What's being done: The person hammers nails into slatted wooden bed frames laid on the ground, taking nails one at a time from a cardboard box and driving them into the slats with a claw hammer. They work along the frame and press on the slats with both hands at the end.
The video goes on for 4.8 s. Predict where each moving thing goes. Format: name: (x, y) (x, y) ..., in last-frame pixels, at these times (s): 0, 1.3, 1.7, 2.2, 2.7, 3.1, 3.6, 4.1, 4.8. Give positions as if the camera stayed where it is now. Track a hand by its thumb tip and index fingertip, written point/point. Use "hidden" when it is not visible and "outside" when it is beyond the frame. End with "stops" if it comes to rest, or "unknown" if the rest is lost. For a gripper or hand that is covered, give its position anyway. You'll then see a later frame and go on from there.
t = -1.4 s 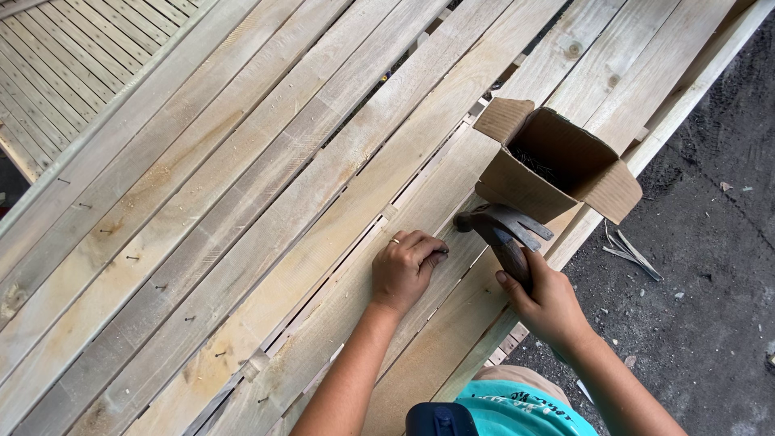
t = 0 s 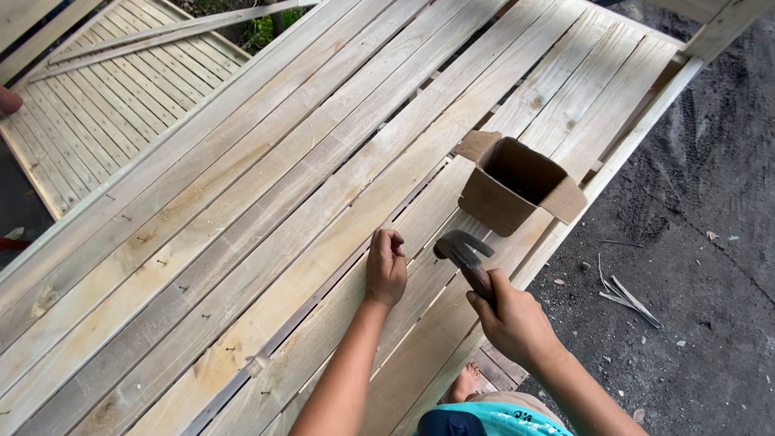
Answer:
claw hammer: (466, 258) (605, 210) (588, 202) (464, 232) (464, 227) (465, 227) (467, 226) (467, 226) (458, 225)
small nail: hidden hidden hidden (401, 227) (403, 246) (390, 225) (402, 236) stops
left hand: (397, 251)/(398, 238) (514, 181)/(512, 180) (517, 170)/(505, 173) (397, 232)/(398, 226) (400, 253)/(401, 249) (387, 232)/(388, 228) (406, 238)/(400, 236) (405, 236)/(400, 236) (409, 241)/(403, 239)
right hand: (470, 296)/(486, 289) (585, 245)/(587, 252) (566, 235)/(565, 238) (462, 267)/(475, 264) (461, 257)/(474, 253) (463, 256)/(474, 250) (463, 255)/(476, 251) (463, 255)/(476, 253) (455, 254)/(468, 248)

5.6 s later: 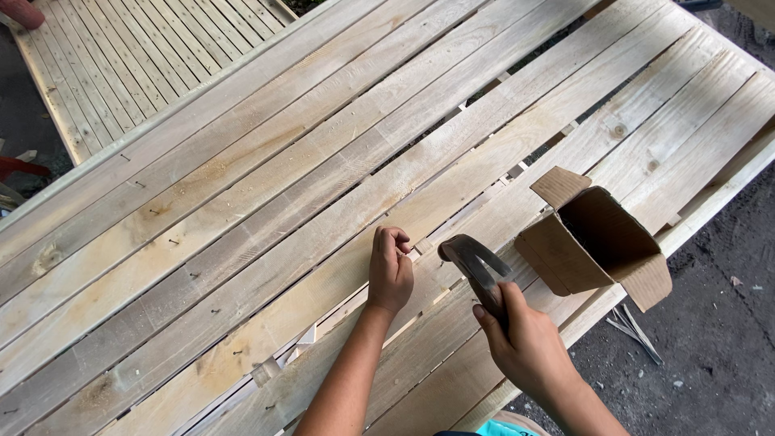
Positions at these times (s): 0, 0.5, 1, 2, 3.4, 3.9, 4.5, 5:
claw hammer: (478, 269) (564, 259) (702, 287) (713, 256) (470, 219) (470, 221) (452, 226) (434, 223)
left hand: (400, 253)/(405, 239) (425, 235)/(429, 219) (576, 238)/(569, 235) (613, 203)/(615, 197) (407, 219)/(399, 220) (412, 222)/(401, 223) stops
right hand: (477, 309)/(491, 296) (550, 302)/(564, 304) (671, 324)/(666, 332) (672, 297)/(661, 291) (465, 247)/(476, 256) (465, 248)/(475, 256) (453, 260)/(464, 258) (438, 260)/(455, 255)

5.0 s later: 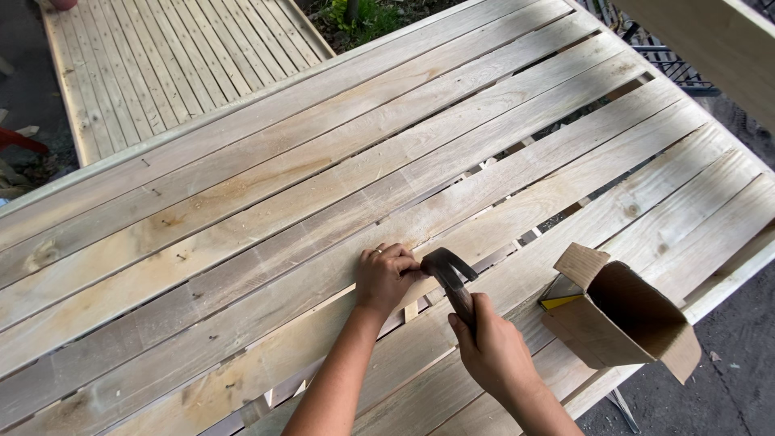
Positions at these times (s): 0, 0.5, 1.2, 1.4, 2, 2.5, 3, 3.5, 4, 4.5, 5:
claw hammer: (452, 279) (453, 284) (462, 268) (454, 274) (448, 281) (681, 291) (714, 339) (713, 325) (721, 336) (708, 329) (471, 237)
left hand: (425, 275)/(416, 270) (385, 264)/(384, 245) (427, 274)/(420, 271) (426, 275)/(418, 271) (380, 254)/(390, 244) (570, 273)/(584, 272) (582, 312)/(578, 312) (583, 301)/(581, 301) (577, 295)/(576, 295) (610, 279)/(622, 272) (352, 259)/(351, 256)
right hand: (451, 318)/(468, 314) (456, 317)/(471, 310) (458, 309)/(478, 310) (456, 313)/(472, 308) (453, 314)/(464, 299) (658, 332)/(652, 333) (700, 372)/(689, 385) (694, 361)/(681, 366) (698, 369)/(684, 379) (671, 367)/(656, 354) (476, 269)/(489, 241)

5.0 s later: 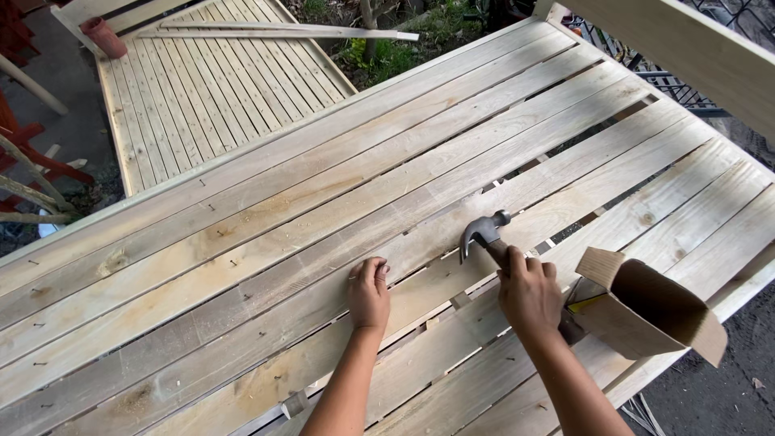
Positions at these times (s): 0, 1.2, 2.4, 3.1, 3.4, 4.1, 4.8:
claw hammer: (493, 243) (496, 242) (478, 224) (478, 224) (478, 224) (478, 225) (454, 233)
small nail: (385, 266) (386, 271) (421, 237) (421, 240) stops
left hand: (383, 265)/(382, 263) (389, 272)/(382, 257) (426, 237)/(418, 238) (425, 238)/(417, 240) (426, 238)/(417, 240) (431, 243)/(414, 231) (433, 245)/(413, 231)
right hand: (499, 273)/(511, 247) (502, 271)/(515, 245) (487, 253)/(497, 224) (487, 254)/(497, 225) (487, 254)/(497, 225) (481, 246)/(501, 231) (459, 260)/(475, 259)

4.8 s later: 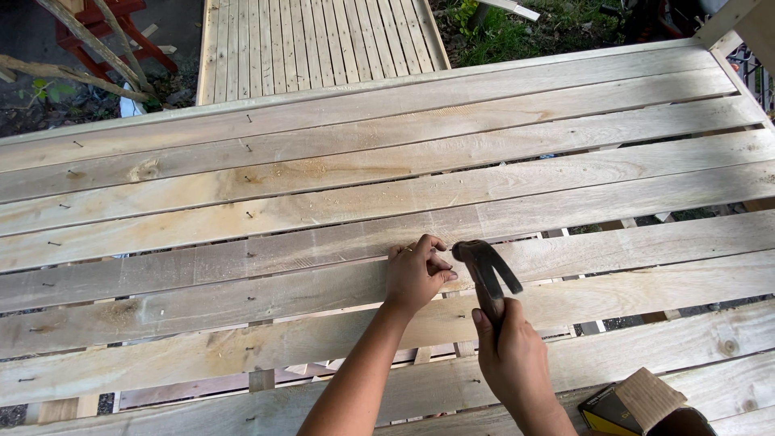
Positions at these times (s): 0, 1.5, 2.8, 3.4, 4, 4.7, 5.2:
claw hammer: (486, 276) outside (576, 304) (490, 242) (510, 250) stops
small nail: hidden hidden (458, 286) (394, 231) (432, 220) (437, 228) (435, 228)
left hand: (458, 275)/(442, 251) outside (454, 281)/(466, 273) (395, 231)/(396, 225) (435, 221)/(433, 220) (443, 227)/(435, 227) (439, 226)/(435, 227)
right hand: (479, 309)/(498, 314) outside (563, 331)/(544, 335) (482, 267)/(496, 273) (504, 268)/(506, 283) (506, 267)/(505, 281) (503, 263)/(502, 276)

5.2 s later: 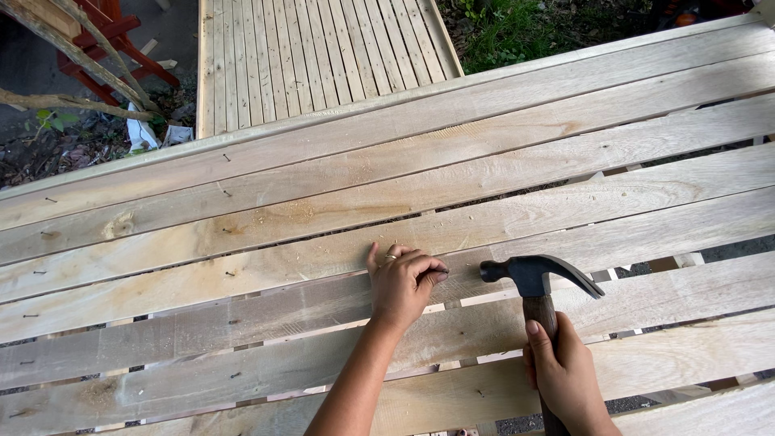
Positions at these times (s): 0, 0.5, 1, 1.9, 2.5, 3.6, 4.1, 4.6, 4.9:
claw hammer: (536, 297) (495, 286) (480, 278) (491, 285) outside outside (557, 305) (508, 242) (507, 245)
small nail: hidden hidden hidden hidden hidden hidden (410, 261) (433, 227) (433, 228)
left hand: (448, 272)/(443, 273) (449, 273)/(445, 271) (454, 277)/(446, 274) (405, 257)/(410, 227) outside outside (413, 259)/(411, 255) (434, 227)/(430, 226) (434, 225)/(432, 224)
right hand: (528, 317)/(527, 330) (496, 327)/(513, 323) (487, 318)/(507, 314) (487, 326)/(506, 327) outside outside (546, 330)/(534, 339) (500, 261)/(491, 270) (501, 264)/(492, 274)

